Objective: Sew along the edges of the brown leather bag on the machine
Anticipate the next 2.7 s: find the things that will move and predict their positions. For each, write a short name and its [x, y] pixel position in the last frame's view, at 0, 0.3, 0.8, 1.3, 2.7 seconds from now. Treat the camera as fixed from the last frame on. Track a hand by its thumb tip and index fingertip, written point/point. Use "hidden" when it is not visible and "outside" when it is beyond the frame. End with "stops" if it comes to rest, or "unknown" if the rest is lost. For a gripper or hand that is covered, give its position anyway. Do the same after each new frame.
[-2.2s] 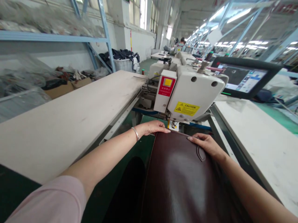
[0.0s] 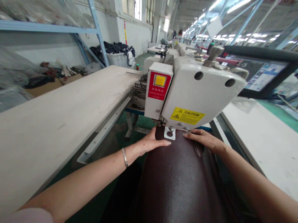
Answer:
brown leather bag: [181, 178] [180, 180] [178, 180] [181, 180] [179, 212]
left hand: [171, 143]/[166, 127] [171, 144]/[165, 128] [171, 143]/[163, 127] [175, 145]/[171, 129] [166, 187]/[164, 174]
right hand: [184, 135]/[186, 138] [183, 134]/[183, 136] [183, 133]/[183, 135] [186, 134]/[186, 136] [192, 159]/[192, 159]

